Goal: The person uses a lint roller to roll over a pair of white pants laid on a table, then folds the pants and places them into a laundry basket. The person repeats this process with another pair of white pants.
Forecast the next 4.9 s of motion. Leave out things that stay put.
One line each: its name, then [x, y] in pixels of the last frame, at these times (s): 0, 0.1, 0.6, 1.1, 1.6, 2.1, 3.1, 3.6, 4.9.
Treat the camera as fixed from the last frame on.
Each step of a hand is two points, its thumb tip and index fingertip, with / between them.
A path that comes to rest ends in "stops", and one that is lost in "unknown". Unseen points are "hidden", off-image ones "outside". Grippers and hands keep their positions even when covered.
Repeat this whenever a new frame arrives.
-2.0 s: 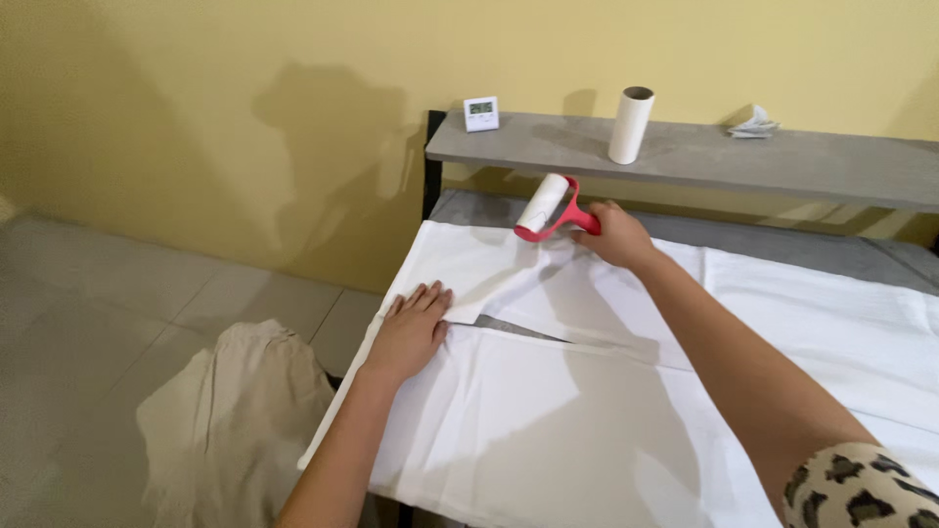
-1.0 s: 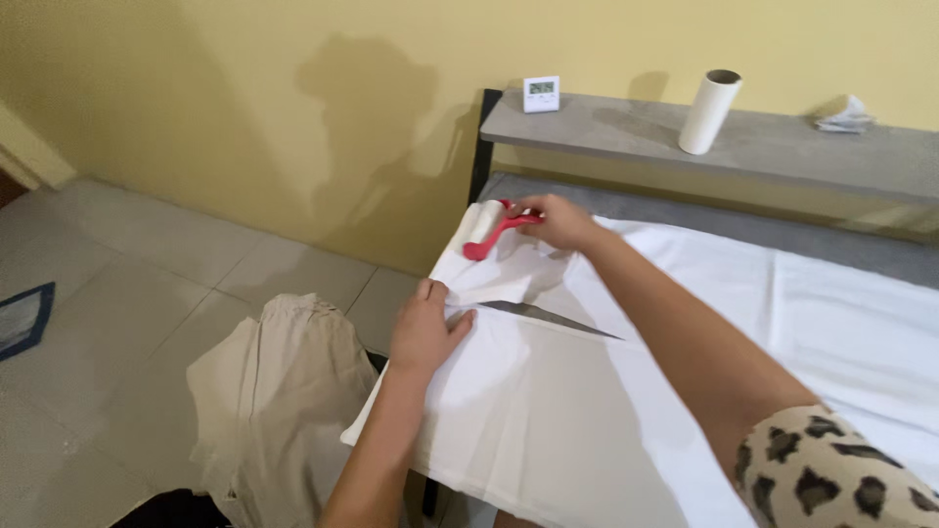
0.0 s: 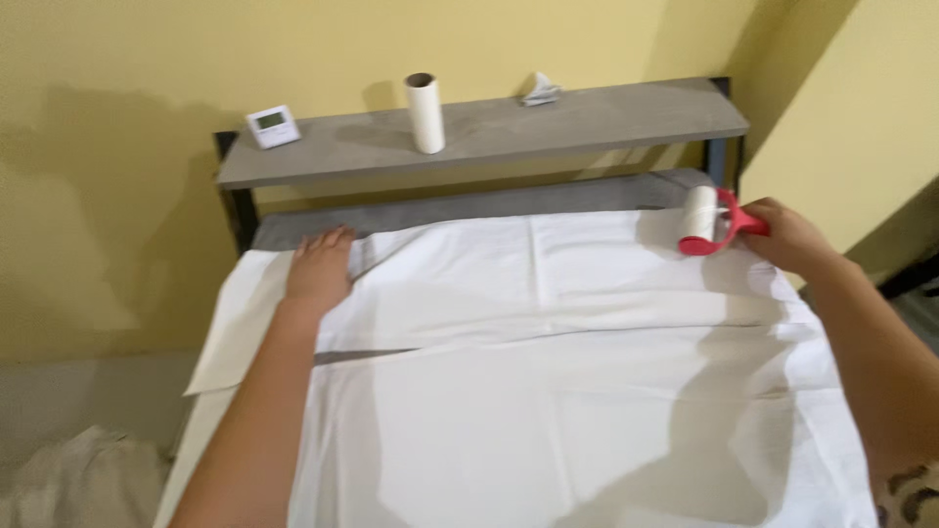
red-handled lint roller: [713, 221] [712, 223] [718, 220] [896, 239] [899, 409] [663, 313] [543, 287] [556, 299] [503, 410]
white drawstring pants: [536, 352] [536, 355] [544, 358] [561, 379] [563, 418] [560, 382] [527, 355] [528, 365] [535, 349]
left hand: [341, 271]/[349, 229] [338, 271]/[354, 226] [314, 269]/[315, 254] [198, 287]/[200, 293] [169, 488]/[205, 477] [213, 393]/[193, 425] [204, 366]/[213, 386] [151, 428]/[125, 424] [167, 428]/[159, 402]
right hand: [744, 238]/[743, 213] [745, 236]/[742, 209] [748, 231]/[747, 215] [924, 277]/outside outside/[937, 420] [694, 336]/[699, 317] [577, 298]/[574, 274] [586, 318]/[591, 305] [539, 467]/[537, 446]

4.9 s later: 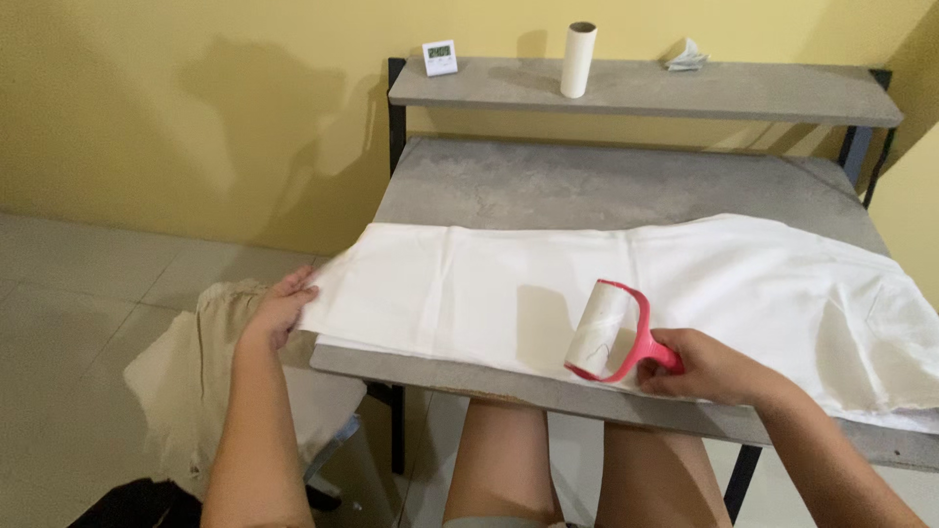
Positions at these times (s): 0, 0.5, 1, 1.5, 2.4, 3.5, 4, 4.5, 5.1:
red-handled lint roller: [615, 333] [608, 265] [496, 252] [364, 248] [578, 306] [573, 311] [671, 272] [568, 326] [445, 321]
white drawstring pants: [638, 301] [638, 313] [628, 307] [599, 302] [614, 299] [614, 295] [572, 302] [603, 308] [603, 308]
left hand: [319, 289]/[311, 269] [330, 272]/[353, 310] [320, 269]/[312, 268] [311, 269]/[314, 243] [316, 297]/[316, 274] [303, 284]/[309, 267] [209, 277]/[217, 265] [381, 291]/[367, 265] [399, 299]/[376, 264]
right hand: [643, 386]/[641, 371] [653, 269]/[641, 252] [531, 250]/[522, 233] [392, 243]/[389, 229] [624, 310]/[607, 288] [615, 312]/[601, 297] [725, 295]/[713, 262] [610, 328]/[594, 308] [483, 326]/[469, 306]

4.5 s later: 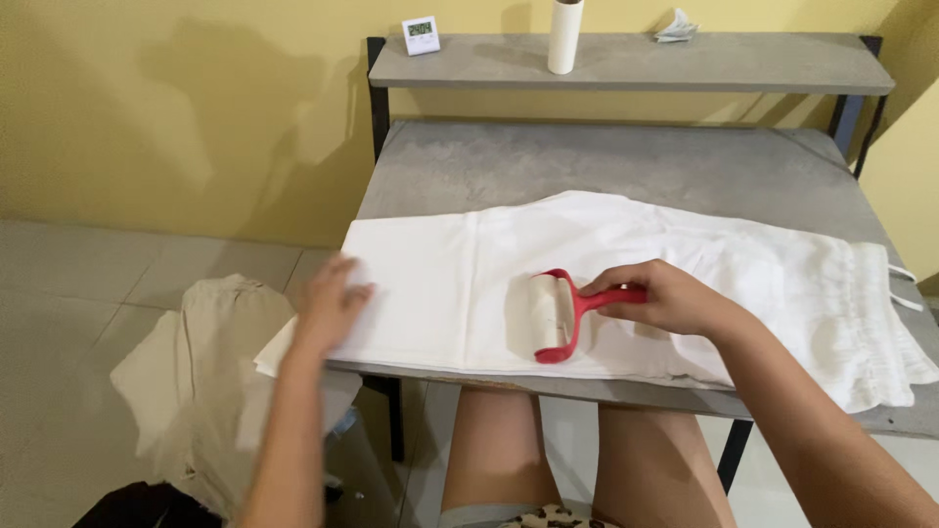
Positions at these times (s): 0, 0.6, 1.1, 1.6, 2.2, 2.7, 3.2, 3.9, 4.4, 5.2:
red-handled lint roller: [562, 314] [439, 315] [688, 320] [899, 334] outside [695, 331] [783, 342] [722, 289] [742, 289] [670, 221]
left hand: [371, 286]/[356, 260] [390, 294]/[365, 259] [386, 292]/[364, 259] [516, 297]/[496, 257] [548, 310]/[521, 268] [613, 336]/[595, 284] [610, 336]/[597, 288] [593, 297]/[571, 249] unknown
right hand: [604, 315]/[587, 295] [477, 317]/[462, 298] [731, 326]/[720, 296] [898, 377]/[933, 397] [936, 378]/outside [738, 320]/[747, 341] [820, 329]/[850, 344] [758, 276]/[780, 284] [769, 272]/[794, 282] [697, 203]/[715, 220]

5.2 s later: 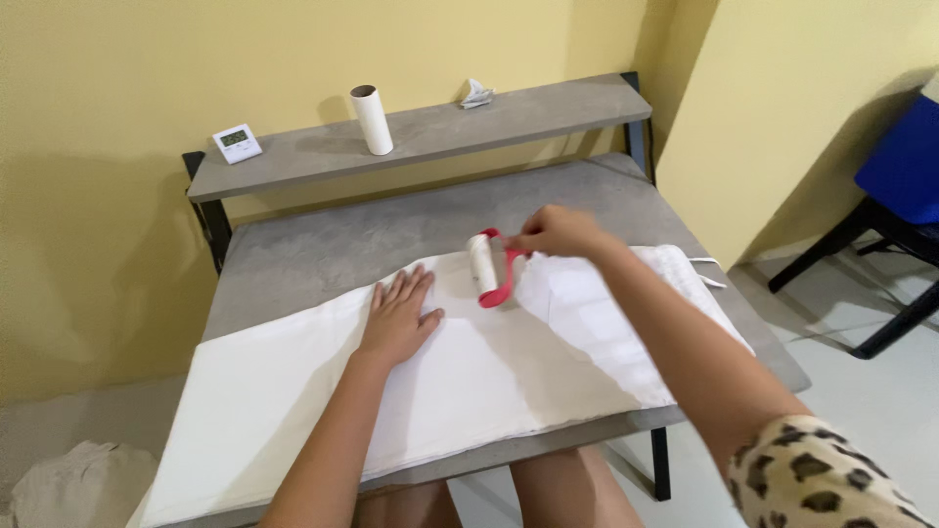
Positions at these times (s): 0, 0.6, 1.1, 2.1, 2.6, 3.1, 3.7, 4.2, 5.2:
red-handled lint roller: [493, 267] [617, 258] [584, 236] [362, 307] [605, 244] [613, 255] [706, 142] [729, 288] [532, 367]
white drawstring pants: [455, 359] [455, 359] [455, 359] [455, 359] [440, 369] [447, 366] [389, 219] [452, 360] [454, 372]
left hand: [441, 313]/[428, 273] [443, 310]/[429, 272] [413, 315]/[390, 279] [290, 357]/[282, 325] [217, 381]/[232, 340] [198, 380]/[208, 350] [41, 297]/[41, 281] [146, 462]/[176, 441] [450, 402]/[417, 357]
right hand: [506, 247]/[531, 255] [629, 239]/[655, 242] [620, 219]/[616, 216] [375, 290]/[382, 281] [633, 265]/[634, 246] [645, 274]/[651, 256] [712, 183]/[718, 157] [764, 321]/[755, 298] [545, 349]/[571, 350]

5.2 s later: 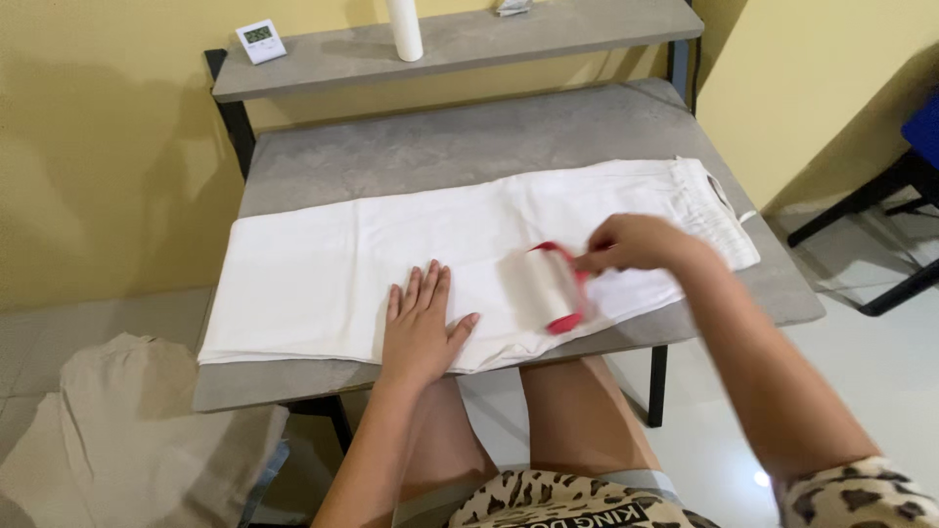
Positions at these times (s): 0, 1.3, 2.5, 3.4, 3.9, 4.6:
red-handled lint roller: [556, 286] [529, 245] [552, 205] [569, 225] [604, 196] [423, 314]
left hand: [474, 314]/[442, 270] [451, 264]/[443, 232] [452, 264]/[443, 231] [400, 285]/[376, 250] [383, 319]/[354, 279] [236, 339]/[220, 313]
right hand: [572, 268]/[597, 273] [539, 227]/[565, 232] [567, 187]/[586, 195] [603, 236]/[614, 235] [626, 223]/[641, 221] [465, 319]/[441, 305]

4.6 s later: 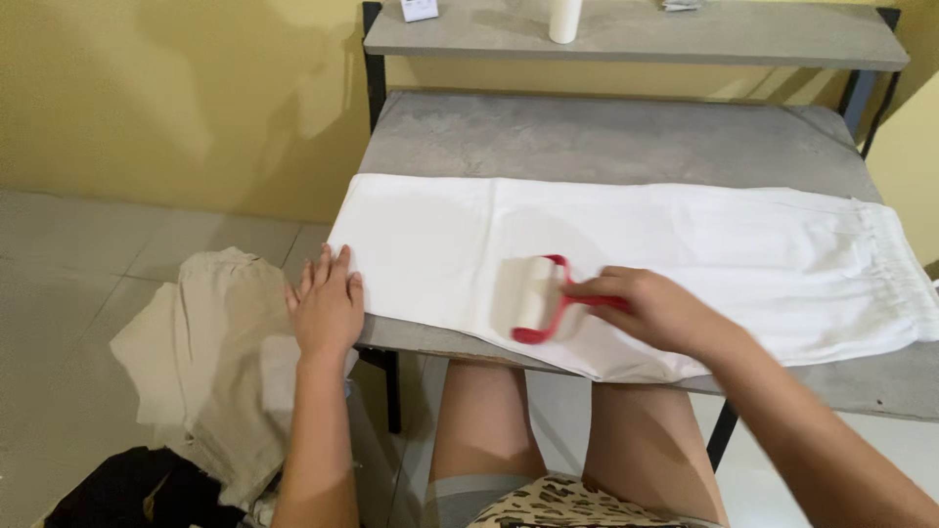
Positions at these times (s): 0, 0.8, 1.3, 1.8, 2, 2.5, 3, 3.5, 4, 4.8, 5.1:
red-handled lint roller: [544, 298] [539, 287] [622, 256] [429, 233] [434, 235] [653, 235] [509, 196] [433, 190] [618, 198] [440, 188] [472, 126]
white drawstring pants: [616, 271] [616, 271] [616, 271] [616, 271] [616, 271] [616, 271] [616, 271] [616, 271] [616, 271] [598, 287] [587, 282]
left hand: [354, 277]/[343, 250] [345, 276]/[338, 249] [388, 262]/[369, 233] [381, 258]/[370, 230] [376, 258]/[365, 230] [389, 249]/[363, 226] [387, 229]/[377, 200] [374, 230]/[372, 201] [394, 271]/[382, 236] [357, 298]/[366, 275] [344, 295]/[346, 261]
right hand: [588, 313]/[564, 293] [585, 291]/[563, 275] [662, 263]/[648, 242] [465, 237]/[446, 221] [469, 238]/[450, 221] [691, 226]/[676, 212] [548, 197]/[528, 180] [465, 192]/[447, 178] [656, 191]/[645, 176] [468, 205]/[478, 202] [490, 158]/[494, 156]

